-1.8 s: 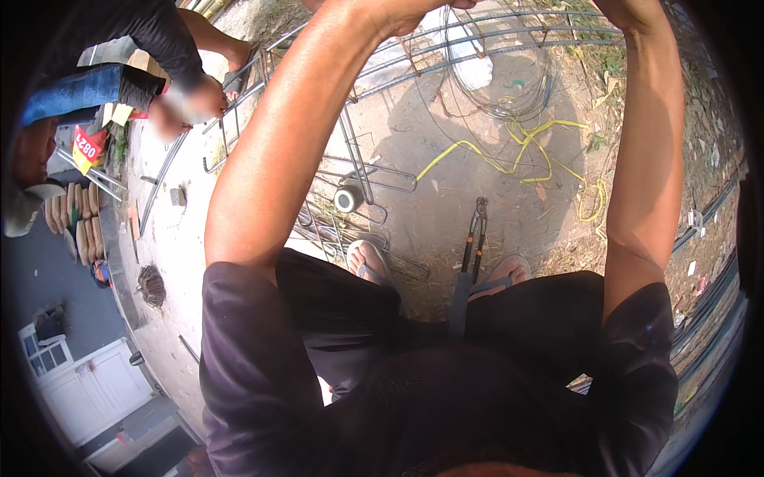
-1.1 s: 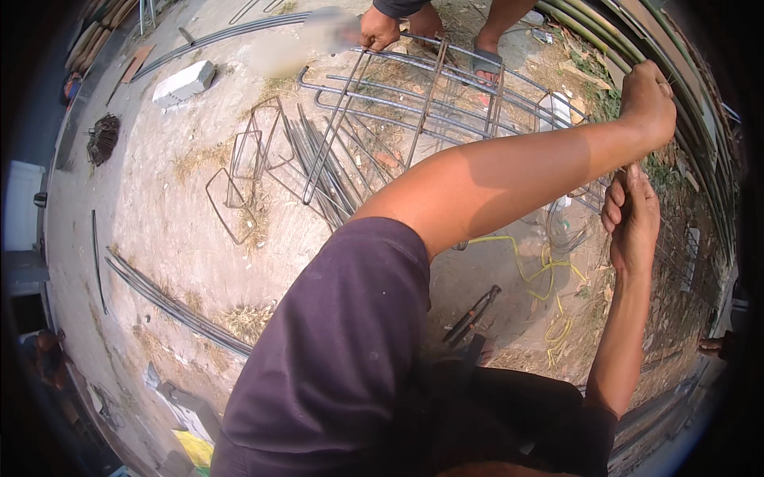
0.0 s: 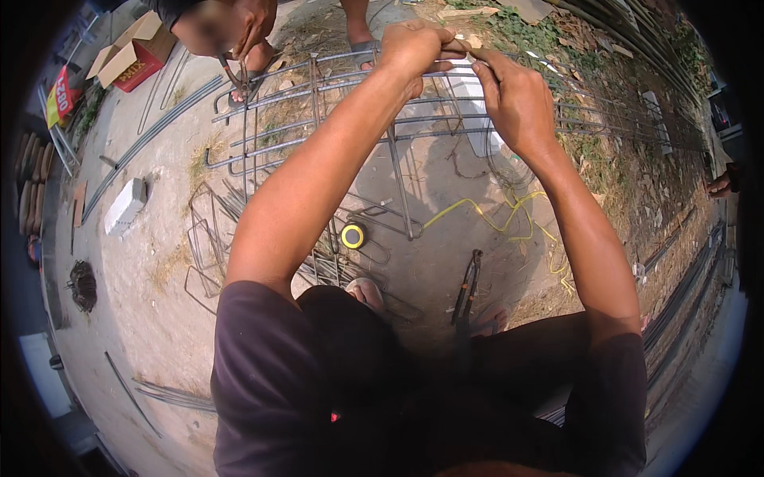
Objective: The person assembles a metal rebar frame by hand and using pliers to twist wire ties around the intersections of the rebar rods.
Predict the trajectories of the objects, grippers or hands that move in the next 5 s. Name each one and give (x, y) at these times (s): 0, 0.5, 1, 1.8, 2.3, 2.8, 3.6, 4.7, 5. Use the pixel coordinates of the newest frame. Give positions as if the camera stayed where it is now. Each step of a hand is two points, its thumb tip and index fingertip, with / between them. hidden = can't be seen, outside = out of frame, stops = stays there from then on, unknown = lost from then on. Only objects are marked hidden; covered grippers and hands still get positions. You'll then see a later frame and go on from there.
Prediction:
thin piece of tie wire: (463, 56) (383, 124) (389, 123) (388, 117) (391, 126) (401, 131) (390, 135) (393, 108) (399, 115)
left hand: (453, 36)/(455, 41) (379, 119)/(364, 127) (387, 119)/(383, 121) (381, 124)/(378, 124) (390, 126)/(381, 128) (392, 124)/(384, 126) (386, 121)/(378, 124) (398, 122)/(392, 124) (402, 126)/(394, 123)
right hand: (483, 68)/(485, 67) (396, 142)/(399, 142) (401, 138)/(402, 133) (406, 118)/(403, 112) (394, 116)/(401, 114) (413, 150)/(418, 136) (403, 164)/(406, 162) (397, 97)/(401, 95) (396, 88)/(406, 98)

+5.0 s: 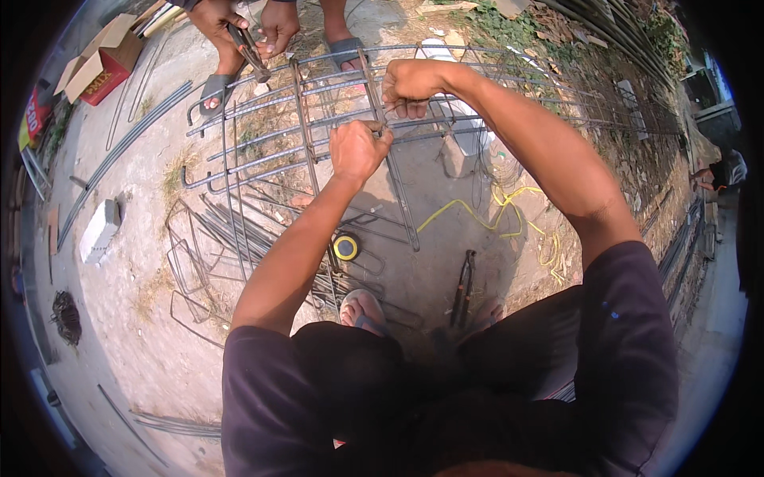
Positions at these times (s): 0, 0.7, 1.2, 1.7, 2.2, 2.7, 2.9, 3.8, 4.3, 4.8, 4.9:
black and orange pliers: (463, 289) (463, 285) (477, 218) (410, 105) (382, 118) (401, 122) (395, 111) (392, 107) (385, 103) (400, 112) (392, 104)
left hand: (390, 130)/(379, 127) (391, 145)/(363, 123) (394, 149)/(374, 138) (399, 147)/(379, 132) (398, 147)/(379, 133) (401, 147)/(380, 137) (400, 148)/(380, 139) (399, 148)/(381, 137) (403, 146)/(381, 135) stops
right hand: (382, 91)/(392, 100) (456, 269)/(478, 263) (483, 206)/(483, 202) (456, 89)/(446, 85) (431, 88)/(421, 74) (444, 112)/(452, 109) (437, 97)/(440, 93) (437, 95)/(432, 77) (430, 86)/(416, 75) (439, 102)/(428, 82) (429, 92)/(420, 76)

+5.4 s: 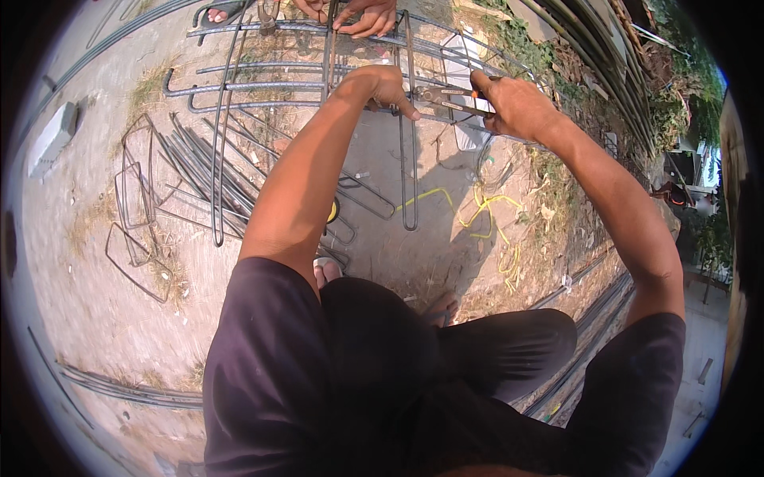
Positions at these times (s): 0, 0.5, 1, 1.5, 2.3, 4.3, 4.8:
black and orange pliers: (456, 98) (508, 123) (518, 210) (451, 254) (464, 262) stops
thin piece of tie wire: hidden hidden (510, 171) (161, 321) hidden hidden hidden
coil of thin wire: (497, 163) (497, 163) (497, 163) (497, 163) (500, 159) (551, 313) hidden
long U-shaped rebar: hidden hidden hidden hidden hidden (332, 367) (601, 225)
left hand: (418, 121)/(392, 99) (424, 109)/(395, 84) (513, 165)/(496, 176) (177, 302)/(214, 311) (233, 313)/(226, 318) unknown
right hand: (483, 119)/(486, 95) (517, 130)/(516, 140) (533, 228)/(518, 206) (453, 262)/(445, 246) (482, 158)/(500, 150) (545, 284)/(556, 286) (519, 255)/(526, 234)

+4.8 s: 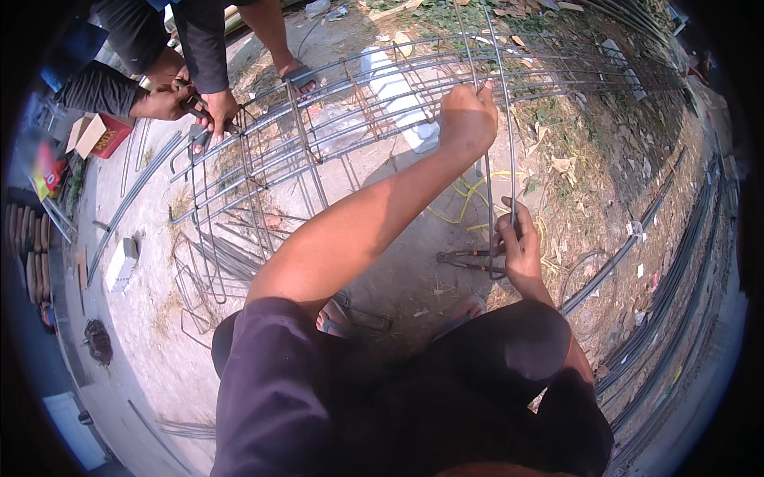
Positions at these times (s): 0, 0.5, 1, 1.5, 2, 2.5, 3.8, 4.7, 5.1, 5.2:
thin piece of tie wire: hidden hidden (349, 323) (339, 323) hidden hidden hidden hidden (260, 359) (300, 348)
long U-shaped rebar: (499, 149) (439, 203) (382, 147) (376, 138) stops
long U-shaped rebar: hidden hidden hidden hidden hidden hidden (148, 361) (103, 328) (239, 237) (343, 186)
left hand: (487, 86)/(481, 107) (435, 222)/(406, 231) (345, 314)/(331, 318) (332, 312)/(326, 316) (257, 265)/(268, 252) (200, 339)/(207, 346) (121, 376)/(137, 369) (83, 328)/(100, 309) (268, 327)/(263, 288) (316, 323)/(310, 289)
right hand: (491, 233)/(500, 204) (479, 285)/(475, 286) (412, 204)/(414, 198) (399, 178)/(403, 191) (401, 171)/(404, 175) (473, 228)/(476, 231) (303, 315)/(295, 308) (232, 256)/(226, 239) (463, 213)/(445, 198) (495, 238)/(485, 222)

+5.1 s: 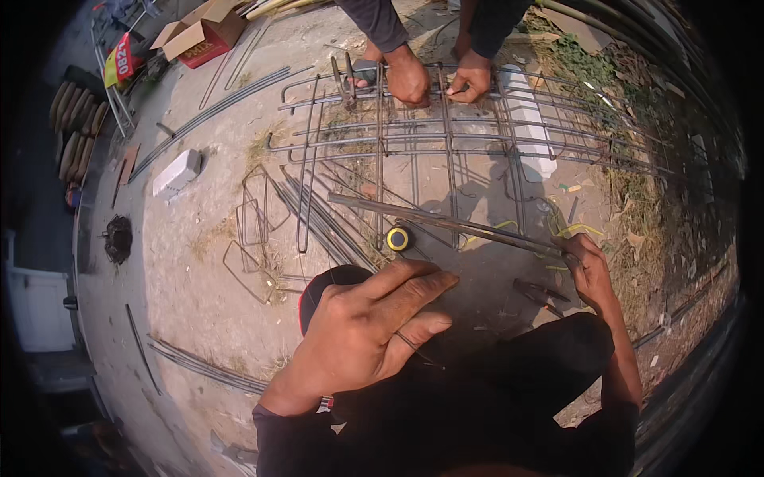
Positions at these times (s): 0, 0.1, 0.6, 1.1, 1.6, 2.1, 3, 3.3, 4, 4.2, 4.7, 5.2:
thin piece of tie wire: (418, 352) (447, 346) (478, 333) (462, 336) (449, 349) (445, 346) hidden hidden hidden (198, 295) (227, 295) (297, 293)
long U-shaped rebar: (454, 224) (502, 214) (565, 216) (558, 151) (551, 148) (552, 152) (555, 160) stops
long U-shaped rebar: hidden hidden hidden hidden hidden hidden hidden (310, 258) (238, 248) (198, 264) (213, 230) (666, 228)
left hand: (446, 322)/(442, 280) (467, 325)/(470, 291) (498, 311)/(490, 289) (484, 313)/(478, 292) (470, 333)/(470, 304) (467, 333)/(468, 303) (333, 268)/(328, 281) (351, 264)/(339, 272) (238, 250)/(251, 252) (206, 276)/(221, 275) (258, 243)/(275, 243) (306, 275)/(341, 269)
right hand: (565, 260)/(555, 241) (574, 288)/(570, 272) (569, 289)/(567, 290) (561, 210)/(557, 214) (557, 197)/(552, 202) (555, 194)/(554, 191) (486, 306)/(485, 295) (502, 296)/(503, 288) (535, 288)/(533, 286) (548, 280)/(546, 285) (351, 275)/(344, 201) (584, 309)/(574, 298)

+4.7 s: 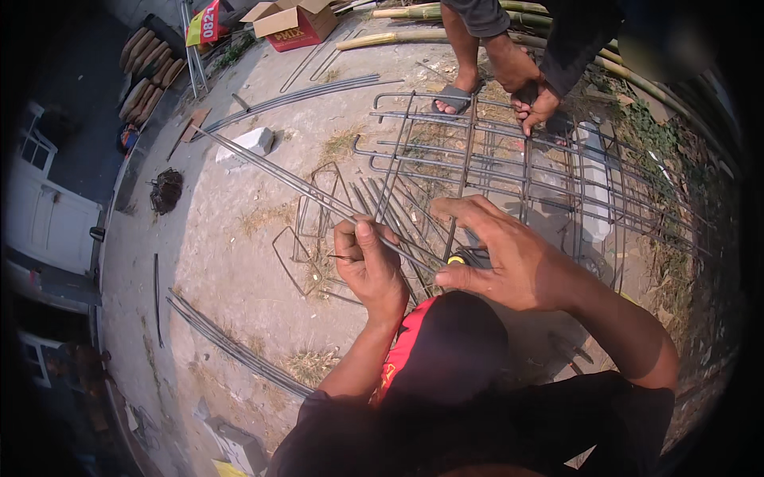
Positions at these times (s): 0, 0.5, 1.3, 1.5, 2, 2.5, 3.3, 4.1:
thin piece of tie wire: (294, 268) (387, 283) (447, 309) (466, 317) (507, 333) (491, 331) (493, 319) (407, 284)
long U-shaped rebar: (325, 200) (622, 291) (664, 275) (657, 237) (652, 227) (655, 220) (653, 235) (642, 265)
left hand: (354, 226)/(369, 232) (405, 268)/(424, 273) (564, 307)/(536, 289) (557, 314)/(532, 292) (558, 334)/(513, 307) (537, 339)/(504, 302) (538, 325)/(508, 293) (403, 296)/(403, 261)
right hand: (445, 279)/(448, 210) (615, 365)/(608, 353) (643, 340)/(640, 337) (646, 289)/(645, 286) (645, 276)/(641, 280) (653, 256)/(644, 268) (646, 280)/(642, 286) (526, 342)/(529, 333)

